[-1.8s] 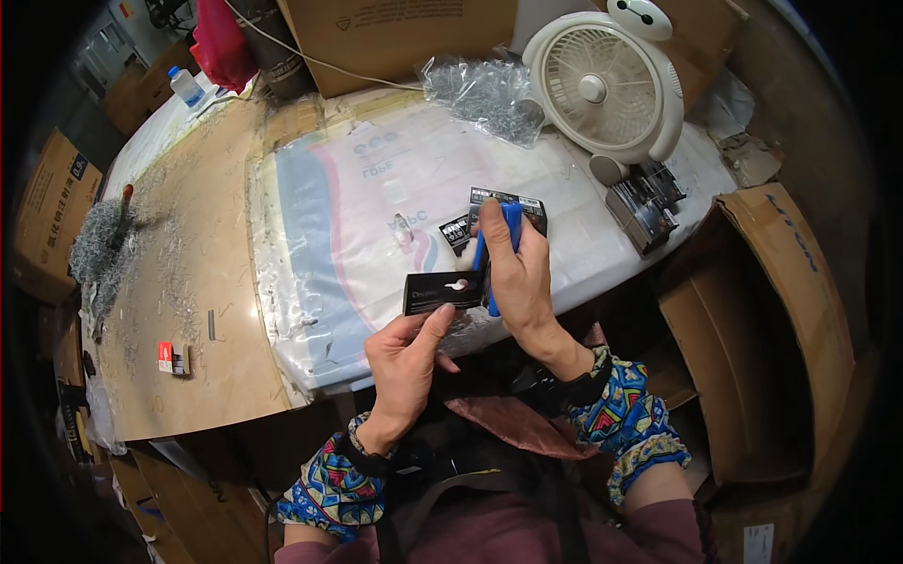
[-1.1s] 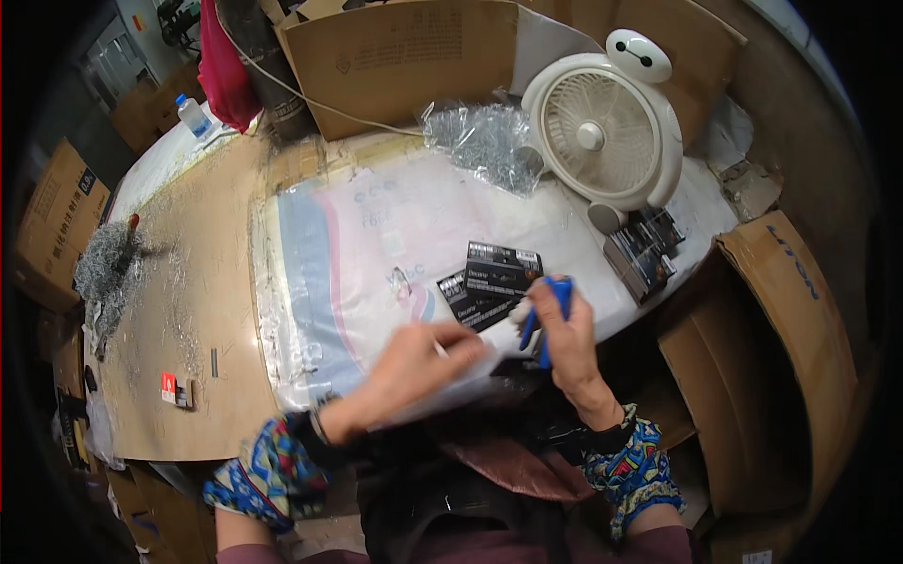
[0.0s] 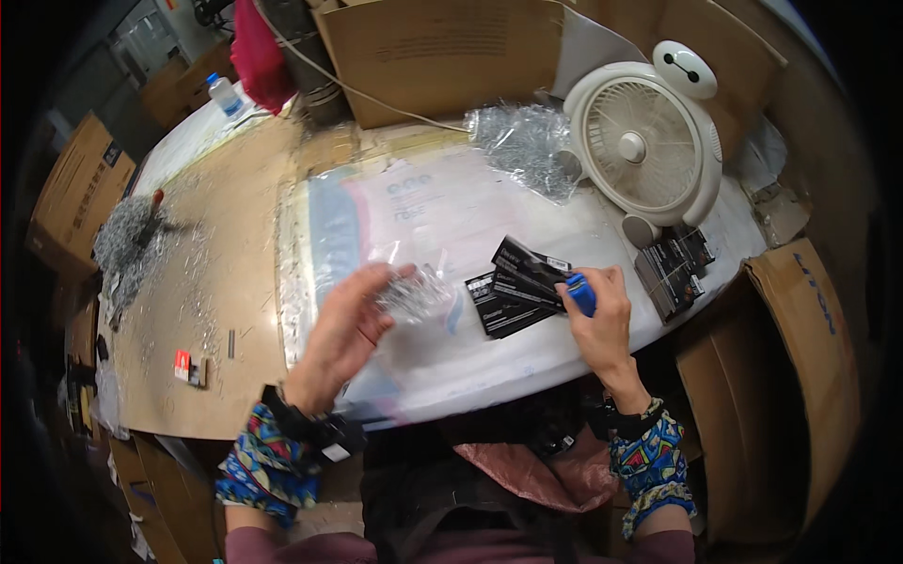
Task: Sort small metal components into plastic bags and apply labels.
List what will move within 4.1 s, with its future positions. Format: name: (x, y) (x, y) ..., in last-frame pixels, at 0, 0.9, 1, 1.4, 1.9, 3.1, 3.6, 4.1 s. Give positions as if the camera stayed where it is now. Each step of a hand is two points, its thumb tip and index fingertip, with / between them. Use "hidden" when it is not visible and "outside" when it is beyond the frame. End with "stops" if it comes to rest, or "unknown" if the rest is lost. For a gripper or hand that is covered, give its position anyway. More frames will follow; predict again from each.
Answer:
blue stapler: (580, 293) (522, 331) (523, 330) (530, 317) (542, 334) (553, 293) (561, 306) (521, 318)
black header card: (532, 268) (450, 345) (451, 345) (458, 354) (506, 359) hidden hidden hidden
small bag of metal hooks: (412, 293) (454, 395) (454, 395) (455, 405) hidden hidden hidden hidden
black header card: hidden (516, 305) (516, 305) (516, 305) (516, 305) (520, 269) (482, 299) (450, 351)
small bag of metal hooks: hidden hidden hidden hidden hidden (426, 203) (444, 364) (459, 391)
left hand: (381, 269)/(395, 268) (425, 363)/(439, 359) (427, 363)/(437, 365) (439, 376)/(449, 375) (493, 390)/(495, 386) (397, 197)/(401, 195) (424, 341)/(430, 335) (442, 364)/(447, 356)
right hand: (564, 290)/(574, 271) (484, 352)/(496, 339) (486, 352)/(497, 338) (533, 278)/(512, 298) (525, 312)/(524, 317) (541, 300)/(546, 274) (525, 307)/(530, 295) (489, 341)/(502, 326)

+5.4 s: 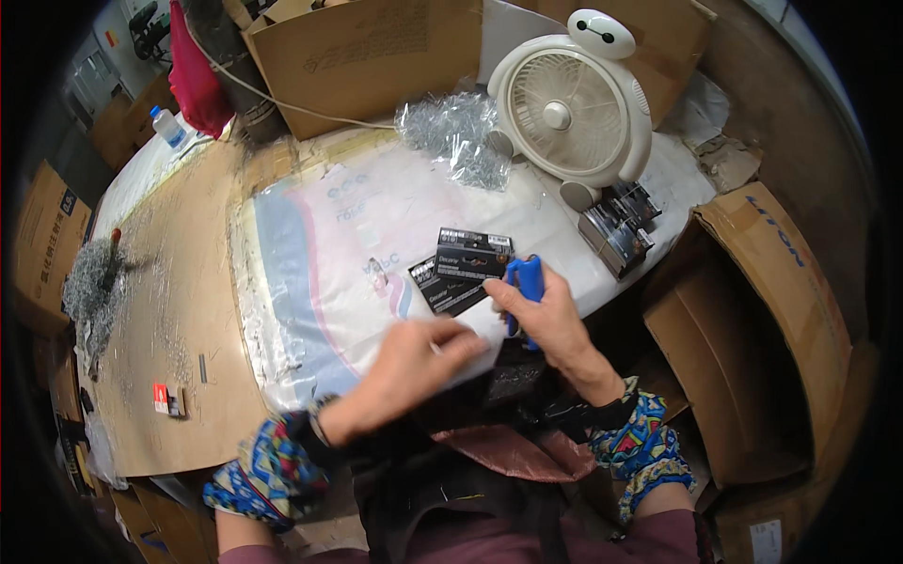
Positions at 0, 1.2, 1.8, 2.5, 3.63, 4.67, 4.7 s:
blue stapler: (526, 286) (513, 270) (473, 296) (476, 284) (531, 273) (485, 277) (485, 278)
black header card: (473, 254) (440, 268) (410, 324) (413, 337) hidden hidden hidden
small bag of metal hooks: hidden (401, 341) (422, 380) (428, 384) hidden hidden hidden
black header card: hidden (447, 264) (447, 264) (447, 264) (474, 253) (424, 315) (425, 317)
small bag of metal hooks: hidden hidden hidden hidden (464, 172) (437, 366) (437, 367)
left hand: (476, 344)/(467, 337) (379, 319)/(387, 312) (396, 345)/(406, 346) (409, 360)/(417, 355) (451, 164)/(437, 164) (422, 347)/(421, 329) (422, 348)/(422, 331)
right hand: (493, 279)/(504, 286) (478, 276)/(481, 264) (441, 325)/(450, 307) (471, 245)/(457, 268) (506, 271)/(512, 255) (456, 308)/(461, 292) (453, 312)/(459, 295)

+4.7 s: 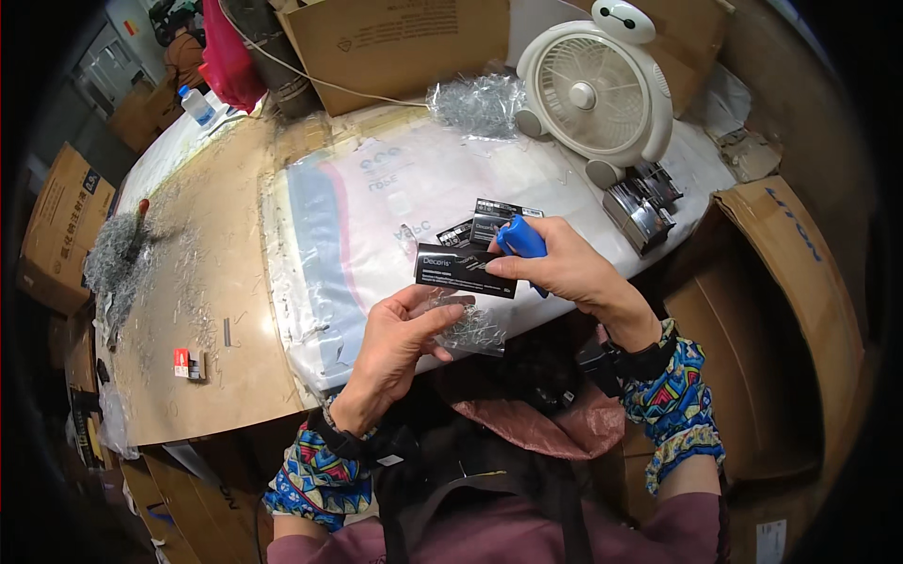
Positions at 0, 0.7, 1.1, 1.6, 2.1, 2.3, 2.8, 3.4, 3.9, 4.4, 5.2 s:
blue stapler: (522, 240) (528, 240) (538, 250) (523, 187) (485, 131) (484, 123) (485, 128) (457, 148) (401, 225) (537, 219) (561, 253)
black header card: (466, 269) (471, 287) (514, 303) hidden hidden hidden hidden hidden hidden hidden hidden
pile of bagged metal hooks: (477, 104) (477, 104) (477, 104) (477, 104) (478, 107) (475, 106) (481, 111) (450, 139) (391, 204) (398, 207) (398, 207)
small bag of metal hooks: hidden hidden hidden hidden hidden hidden hidden (515, 90) (515, 90) (515, 90) (515, 113)
left hand: (459, 303)/(459, 290) (465, 305)/(473, 306) (507, 326)/(502, 326) (422, 136)/(414, 134) (460, 92)/(442, 103) (463, 98)/(452, 101) (497, 86)/(471, 88) (460, 110)/(461, 108) (387, 176)/(385, 172) (439, 118)/(431, 109) (525, 95)/(515, 98)
right hand: (491, 269)/(496, 256) (517, 202)/(506, 234) (515, 227)/(516, 247) (516, 194)/(518, 173) (506, 136)/(496, 97) (488, 132)/(491, 90) (486, 141)/(487, 105) (459, 158)/(450, 119) (422, 229)/(391, 194) (522, 224)/(520, 182) (539, 250)/(552, 214)

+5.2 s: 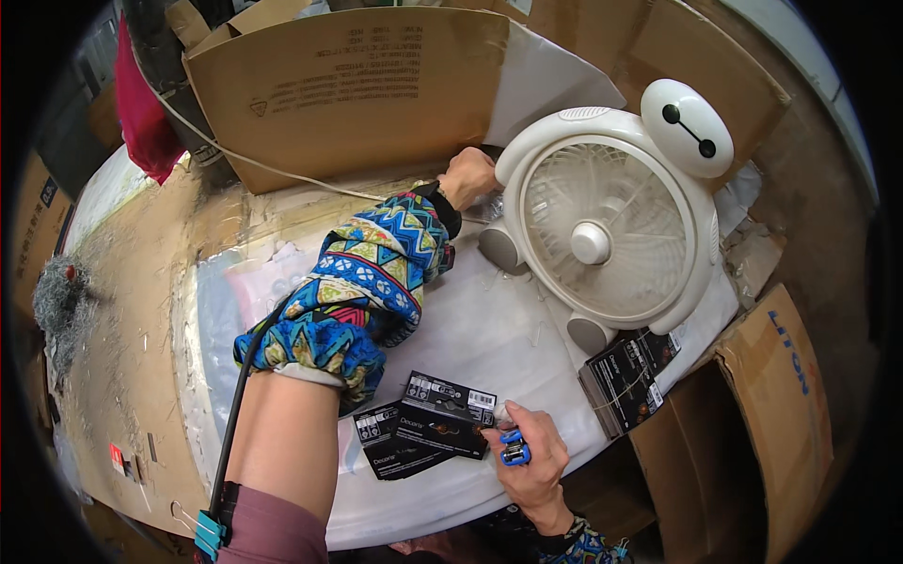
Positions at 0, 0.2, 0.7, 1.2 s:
blue stapler: (514, 448) (519, 446) (519, 430) (525, 418)
small bag of metal hooks: (490, 206) (487, 196) (346, 277) (286, 471)
left hand: (507, 179)/(494, 179) (484, 178)/(477, 175) (332, 239)/(328, 238) (267, 434)/(253, 416)
right hand: (488, 431)/(511, 404) (493, 429)/(515, 404) (492, 419)/(514, 394) (496, 413)/(518, 379)

